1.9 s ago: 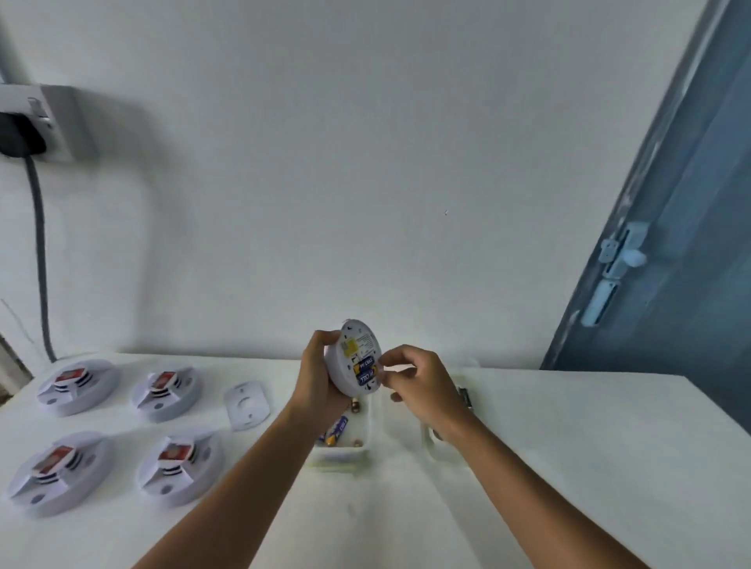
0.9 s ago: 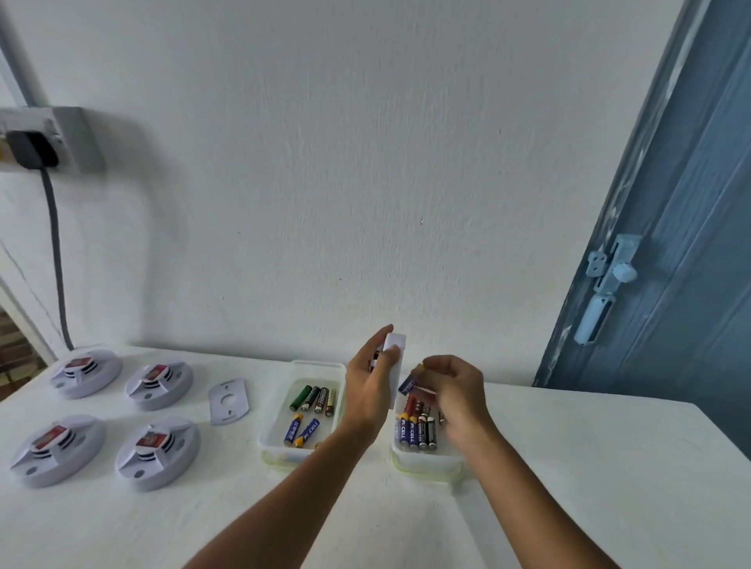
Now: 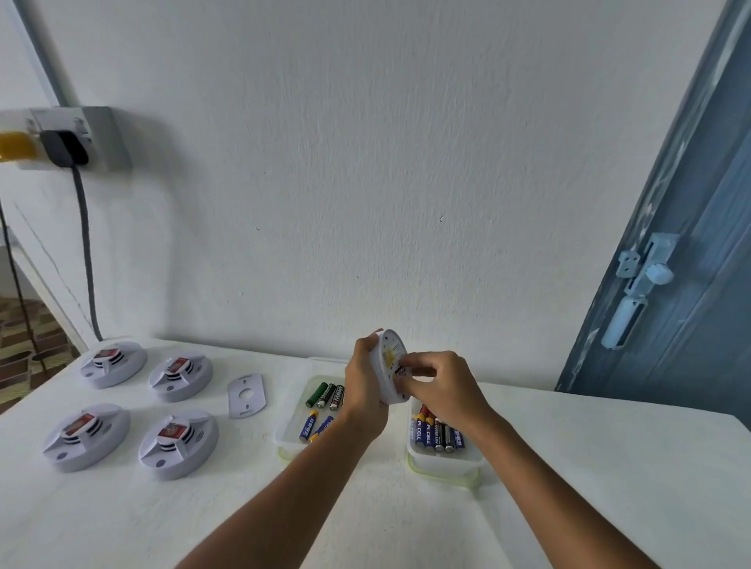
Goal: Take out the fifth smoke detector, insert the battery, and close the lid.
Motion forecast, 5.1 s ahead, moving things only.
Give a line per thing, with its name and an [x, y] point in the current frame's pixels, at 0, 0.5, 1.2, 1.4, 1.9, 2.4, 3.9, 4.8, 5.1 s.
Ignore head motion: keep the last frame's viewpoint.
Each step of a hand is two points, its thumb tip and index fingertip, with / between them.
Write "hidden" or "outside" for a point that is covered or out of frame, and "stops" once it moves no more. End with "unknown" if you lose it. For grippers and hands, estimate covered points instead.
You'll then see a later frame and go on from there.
white round smoke detector: [390, 366] [395, 365] [391, 353] [376, 363] [353, 369] [262, 363] [276, 356] [268, 352] [264, 360]
blue and yellow AA battery: [399, 372] [417, 371] [441, 370] [445, 383] [454, 411] stops
blue and yellow AA battery: [323, 427] [323, 427] hidden hidden hidden [322, 435] [299, 369] [288, 369] [285, 375]
left hand: [376, 341]/[393, 339] [388, 337]/[403, 344] [375, 323]/[391, 332] [360, 334]/[378, 341] [334, 339]/[357, 346] [243, 337]/[267, 339] [256, 331]/[287, 333] [247, 330]/[271, 329] [244, 337]/[267, 336]
right hand: [398, 377]/[393, 360] [405, 378]/[395, 368] [439, 350]/[440, 349] [446, 372]/[447, 372] [431, 367]/[426, 369] [319, 421]/[320, 410] [296, 351]/[305, 365] [330, 376]/[319, 381] [306, 431]/[309, 413]

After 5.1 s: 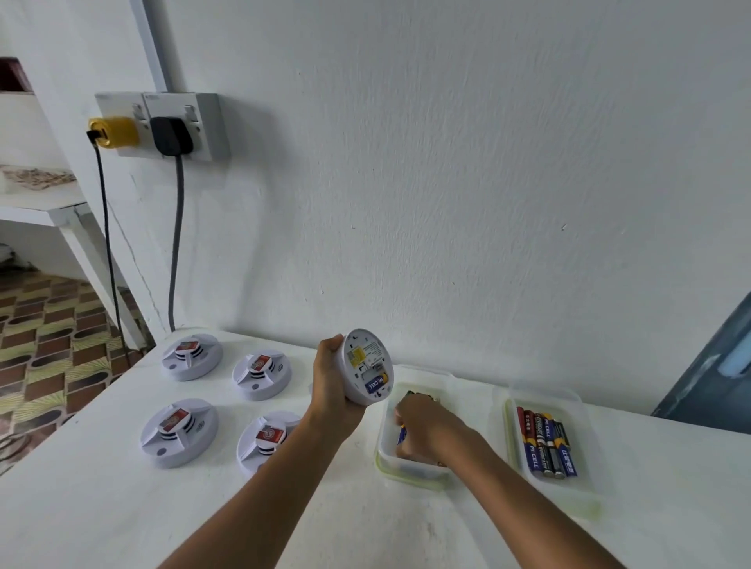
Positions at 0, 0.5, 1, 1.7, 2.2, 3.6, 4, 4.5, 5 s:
white round smoke detector: [365, 367] [358, 370] [360, 373] [358, 360] [359, 362] [355, 336] [343, 335] [313, 337] [241, 368]
white detector back plate: [329, 401] [329, 401] [329, 401] [329, 401] [329, 401] [329, 401] [329, 401] [329, 401] [314, 390]
blue and yellow AA battery: [377, 382] [370, 385] [373, 390] hidden hidden [354, 362] [344, 361] [316, 363] [253, 383]
blue and yellow AA battery: [402, 435] [397, 427] [370, 379] [369, 366] [367, 368] [358, 347] [346, 345] [315, 349] [249, 374]
left hand: [345, 341]/[366, 342] [338, 344]/[362, 345] [345, 343]/[369, 350] [338, 335]/[369, 339] [342, 333]/[369, 340] [325, 296]/[379, 294] [314, 295]/[368, 289] [283, 301]/[331, 295] [220, 338]/[246, 338]
right hand: [404, 444]/[402, 424] [399, 414]/[397, 403] [375, 387]/[375, 375] [361, 369]/[376, 354] [363, 374]/[366, 361] [360, 361]/[376, 311] [345, 354]/[364, 304] [320, 345]/[334, 308] [306, 404]/[324, 398]

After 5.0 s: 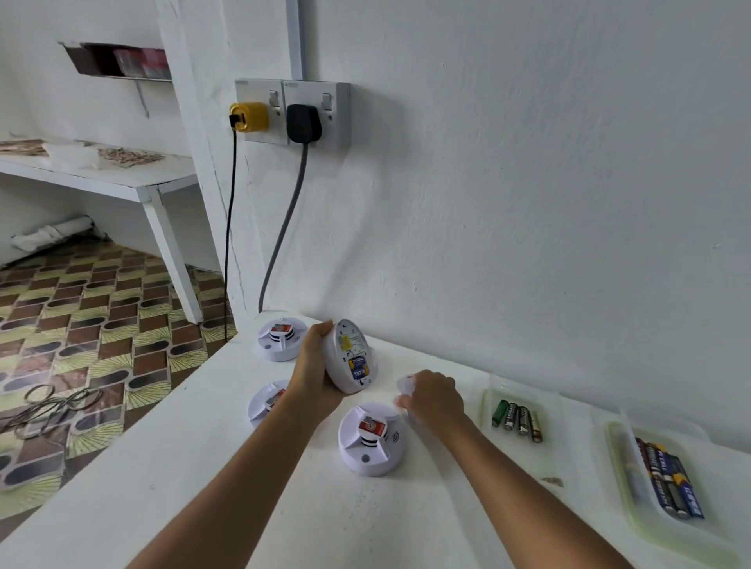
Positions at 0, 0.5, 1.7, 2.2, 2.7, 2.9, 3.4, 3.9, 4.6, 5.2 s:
white round smoke detector: [349, 357] [353, 358] [365, 353] [397, 374] [389, 490] [382, 520] [382, 520] [385, 523] stops
white detector back plate: [406, 386] [391, 357] [374, 353] hidden hidden hidden hidden hidden hidden hidden
left hand: [332, 325]/[353, 328] [342, 327]/[362, 334] [358, 320]/[382, 329] [412, 336]/[406, 318] [356, 453]/[366, 436] [358, 503]/[365, 473] [357, 517]/[364, 476] stops
right hand: [398, 399]/[412, 395] [385, 361]/[389, 343] [364, 335]/[362, 328] [417, 336]/[385, 353] [426, 475]/[396, 442] [400, 531]/[387, 468] [392, 566]/[392, 475] outside/[393, 476] [389, 566]/[395, 474] outside/[395, 477]

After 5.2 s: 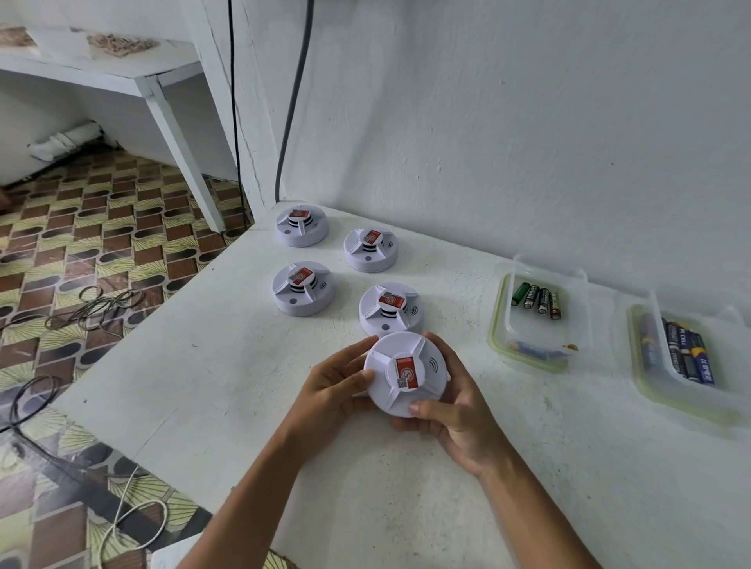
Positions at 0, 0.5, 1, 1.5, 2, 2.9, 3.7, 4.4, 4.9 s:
right hand: [406, 411]/[414, 340] [408, 410]/[413, 339] [407, 409]/[413, 339] [458, 349]/[413, 333] [446, 352]/[409, 335] [444, 358]/[410, 336] [435, 361]/[407, 337] [432, 362]/[408, 337] [424, 366]/[407, 342]

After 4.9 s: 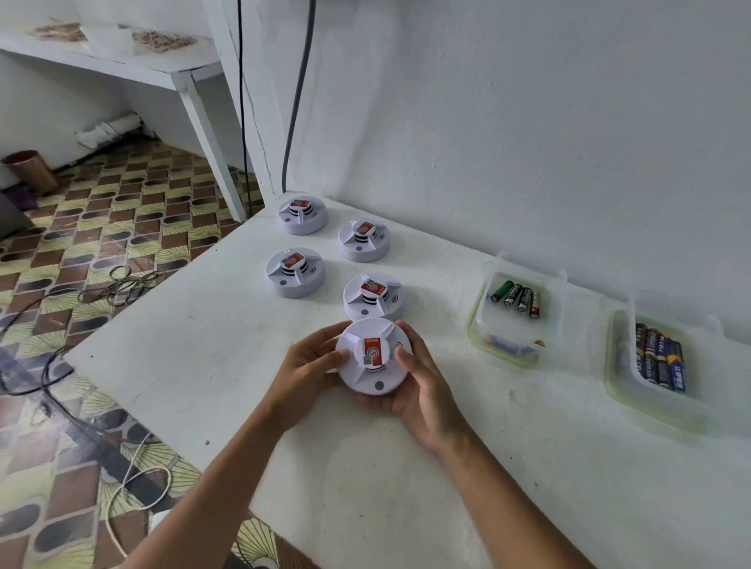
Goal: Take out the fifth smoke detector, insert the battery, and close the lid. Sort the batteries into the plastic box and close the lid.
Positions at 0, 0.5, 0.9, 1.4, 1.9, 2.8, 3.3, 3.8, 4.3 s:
white round smoke detector: [373, 355] [395, 318] [416, 253] [428, 258] [426, 256] [439, 258] stops
blue and yellow AA battery: [536, 343] [536, 343] [536, 343] [536, 343] [536, 343] [536, 343] [536, 343] [564, 308] [529, 334]
clear plastic box: [516, 309] [516, 309] [516, 309] [516, 309] [516, 309] [516, 309] [515, 310] [550, 281] [513, 311]
clear lid with green rim: [509, 319] [509, 319] [509, 319] [509, 319] [509, 319] [509, 319] [509, 319] [517, 322] [462, 226]
left hand: [352, 353]/[358, 325] [368, 306]/[385, 287] [398, 233]/[409, 230] [372, 253]/[382, 236] [390, 247]/[401, 224] [492, 304]/[494, 279] [468, 303]/[473, 288] [472, 305]/[471, 284] [430, 189]/[437, 175]
right hand: [389, 347]/[380, 326] [392, 337]/[404, 295] [390, 276]/[418, 232] [406, 273]/[431, 245] [425, 248]/[439, 228] [544, 330]/[525, 321] [567, 311]/[572, 289] [600, 302]/[602, 291] [561, 323]/[554, 308]

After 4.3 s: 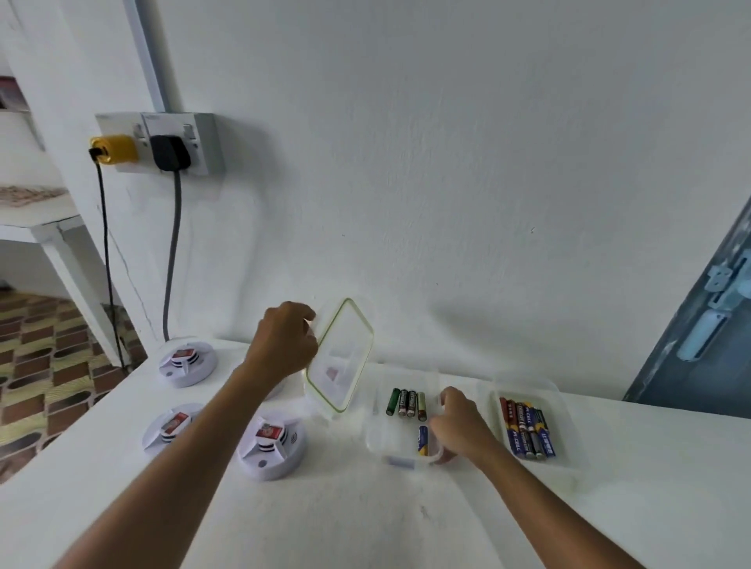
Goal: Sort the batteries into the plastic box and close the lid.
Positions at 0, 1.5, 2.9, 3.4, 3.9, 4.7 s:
clear lid with green rim: [339, 355] [406, 414] [407, 408] [398, 418] [400, 419] [402, 410]
left hand: [305, 328]/[310, 314] [378, 412]/[355, 399] [387, 456]/[404, 414] [386, 467]/[379, 393] [390, 453]/[375, 406] [395, 440]/[397, 389]
right hand: [444, 423]/[436, 409] [428, 390]/[438, 396] [402, 393]/[415, 363] [400, 469]/[432, 397] [406, 456]/[425, 407] [399, 452]/[411, 455]

